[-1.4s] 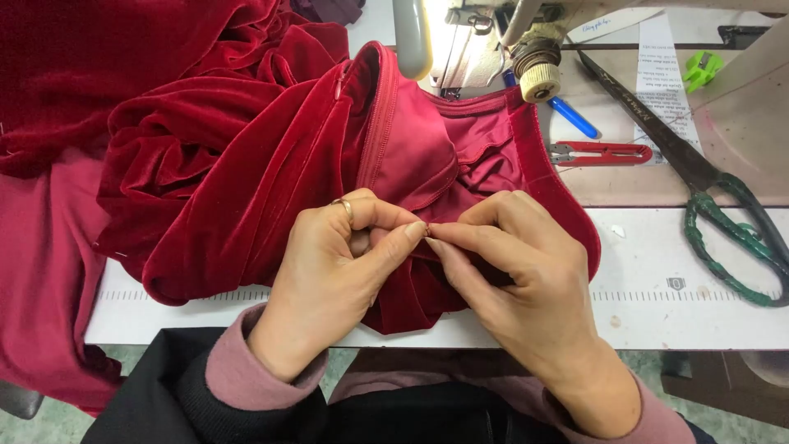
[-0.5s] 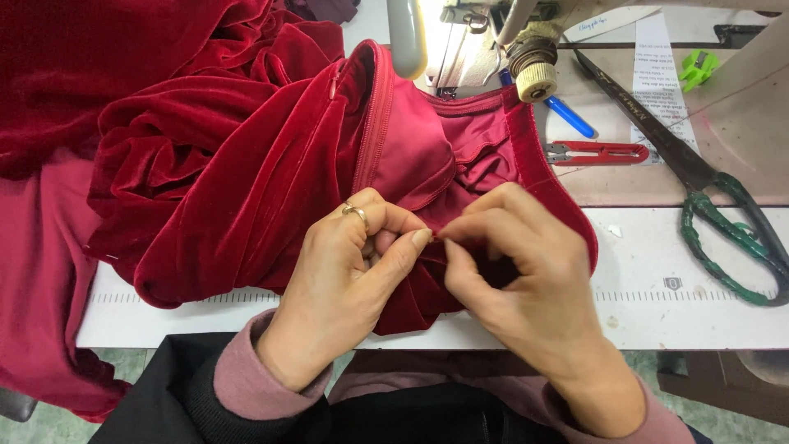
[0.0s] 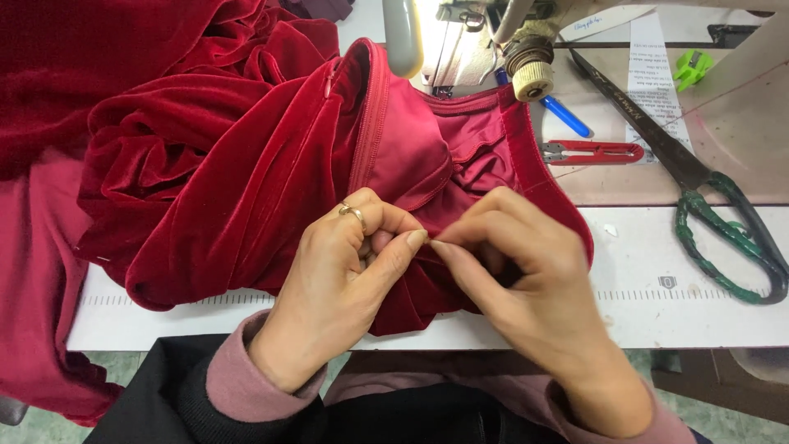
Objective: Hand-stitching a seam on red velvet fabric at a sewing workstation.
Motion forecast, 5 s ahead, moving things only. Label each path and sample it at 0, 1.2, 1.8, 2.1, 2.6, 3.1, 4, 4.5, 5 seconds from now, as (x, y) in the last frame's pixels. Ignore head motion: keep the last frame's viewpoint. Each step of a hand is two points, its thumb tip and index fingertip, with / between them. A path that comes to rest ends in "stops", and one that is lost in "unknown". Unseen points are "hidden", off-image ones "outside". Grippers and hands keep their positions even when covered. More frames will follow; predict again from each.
red velvet garment: (298, 185) (305, 180) (327, 169) (318, 164) (297, 170) (295, 170) (295, 173) stops
red thread snips: (590, 153) (590, 153) (590, 153) (585, 149) (582, 159) (698, 253) (486, 209) (480, 209) (463, 206)
left hand: (416, 234)/(419, 246) (399, 216)/(397, 223) (451, 247)/(459, 233) (418, 196)/(415, 204) (407, 188)/(408, 201) (409, 191)/(407, 198) (408, 198)/(408, 206) (412, 196)/(421, 208) (411, 187)/(408, 200)
right hand: (436, 244)/(440, 250) (477, 255)/(491, 271) (482, 267)/(479, 276) (616, 180)/(605, 153) (600, 183)/(586, 142) (703, 268)/(637, 229) (436, 220)/(426, 207) (445, 219)/(456, 222) (474, 210)/(468, 205)

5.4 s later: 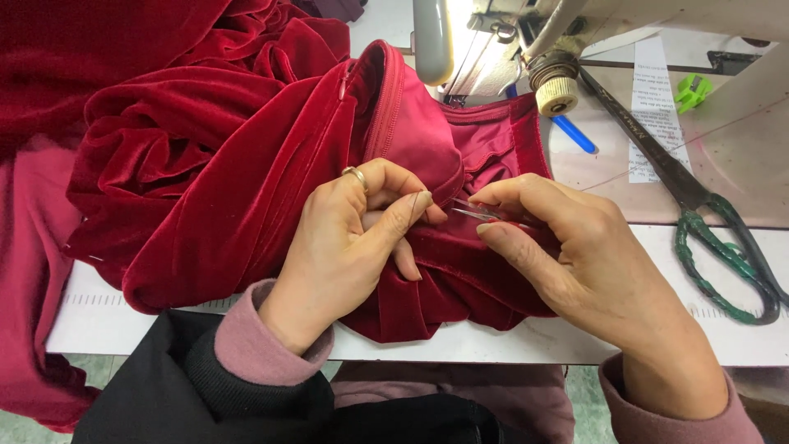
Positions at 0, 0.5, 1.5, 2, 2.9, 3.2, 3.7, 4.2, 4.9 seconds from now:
red velvet garment: (302, 179) (313, 173) (321, 176) (319, 176) stops
red thread snips: (487, 216) (655, 228) (674, 224) (510, 241) (549, 264) (544, 272) (537, 293) (537, 292) (553, 271)
left hand: (423, 199)/(423, 208) (438, 203)/(428, 212) (422, 223)/(428, 228) (433, 263)/(443, 263) (426, 280)/(428, 277) (418, 247)/(427, 232) (432, 240)/(432, 232) stops
right hand: (486, 230)/(474, 207) (610, 234)/(621, 212) (651, 226)/(642, 218) (467, 239)/(474, 237) (486, 271)/(487, 272) (488, 277)/(482, 273) (482, 300)/(474, 289) (481, 297)/(476, 288) (490, 273)/(491, 268)

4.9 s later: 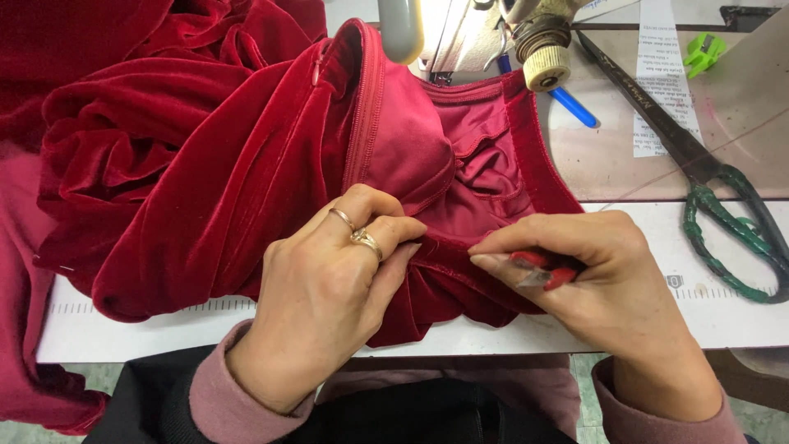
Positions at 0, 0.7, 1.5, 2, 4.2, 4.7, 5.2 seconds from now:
red velvet garment: (281, 179) (285, 181) (284, 180) (286, 179) hidden hidden (265, 210)
red thread snips: (540, 270) (537, 244) (562, 205) (473, 236) (690, 256) stops
left hand: (414, 236)/(417, 229) (427, 226)/(416, 247) (407, 213)/(395, 222) (413, 210)/(389, 222) unknown
right hand: (476, 269)/(477, 263) (476, 235)/(482, 238) (566, 215)/(526, 184) (460, 249)/(455, 214) unknown

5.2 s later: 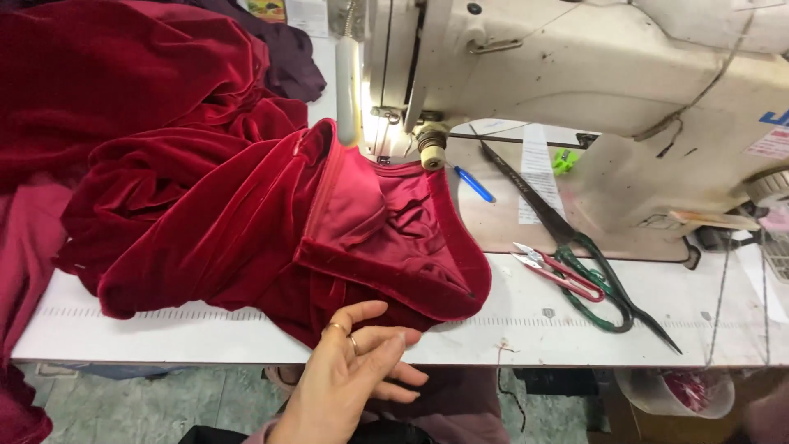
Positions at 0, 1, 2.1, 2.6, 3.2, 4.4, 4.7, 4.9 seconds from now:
red velvet garment: (277, 222) (236, 236) (238, 235) (207, 250) (266, 275) (284, 255) stops
hand sewing needle: hidden (318, 384) hidden hidden hidden hidden (355, 234) (347, 227)
left hand: (396, 335)/(387, 314) (281, 323)/(264, 293) (299, 263)/(308, 260) (185, 349)/(227, 286) (339, 233)/(344, 238) (342, 210)/(359, 215) (346, 216)/(357, 211) (346, 221)/(359, 211)
right hand: (737, 257)/(741, 253) (336, 374)/(338, 380) (593, 243)/(581, 232) (287, 294)/(320, 293) (412, 253)/(413, 261) (534, 265)/(530, 269) (373, 240)/(370, 239) (364, 232)/(359, 231)

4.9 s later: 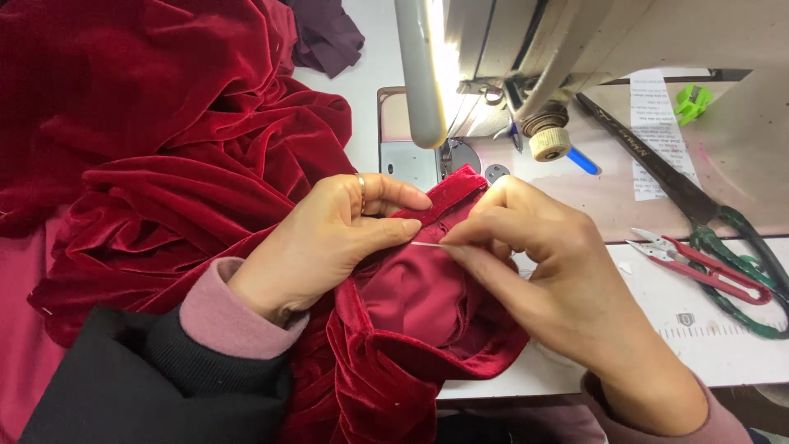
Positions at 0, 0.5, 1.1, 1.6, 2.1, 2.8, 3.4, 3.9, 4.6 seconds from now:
hand sewing needle: (428, 244) (434, 227) (435, 227) (440, 225) (434, 213) (441, 222) stops
left hand: (419, 226)/(432, 209) (415, 218)/(434, 207) (411, 217)/(434, 207) (412, 215)/(433, 206) (408, 215)/(431, 204) (407, 216)/(430, 197) (410, 215)/(429, 198) (412, 216)/(430, 200) (417, 214)/(431, 199)
right hand: (453, 249)/(446, 249) (460, 232)/(448, 231) (462, 233)/(448, 230) (464, 231)/(458, 236) (460, 225)/(443, 225) (466, 223)/(460, 220) (456, 226)/(450, 220) (452, 224)/(456, 219) (460, 223)/(464, 218)

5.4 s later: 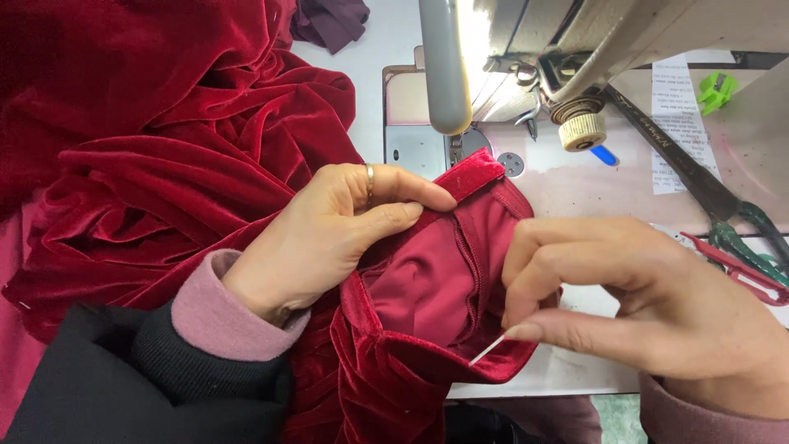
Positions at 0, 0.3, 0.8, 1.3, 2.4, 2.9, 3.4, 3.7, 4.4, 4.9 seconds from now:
red velvet garment: (350, 274) (348, 273) (348, 275) (349, 277) (365, 293) (436, 267) (399, 273) (352, 290) stops
red thread snips: (735, 268) (735, 268) (735, 268) (735, 268) (735, 268) (735, 268) (683, 256) (694, 226) (480, 239) (475, 239)
left hand: (421, 208)/(456, 209) (417, 205)/(451, 203) (416, 206)/(448, 202) (421, 212)/(449, 202) (446, 232)/(451, 230) (457, 224)/(456, 227) (434, 212)/(426, 223) (429, 206)/(417, 218) (430, 188)/(423, 207) (428, 187)/(422, 206)
right hand: (513, 327)/(518, 339) (510, 320)/(522, 336) (524, 333)/(522, 344) (454, 236)/(452, 236) (468, 223)/(467, 227) (607, 217)/(609, 201) (701, 273)/(680, 223) (685, 239)/(681, 179) (486, 261)/(449, 212) (468, 261)/(453, 224)

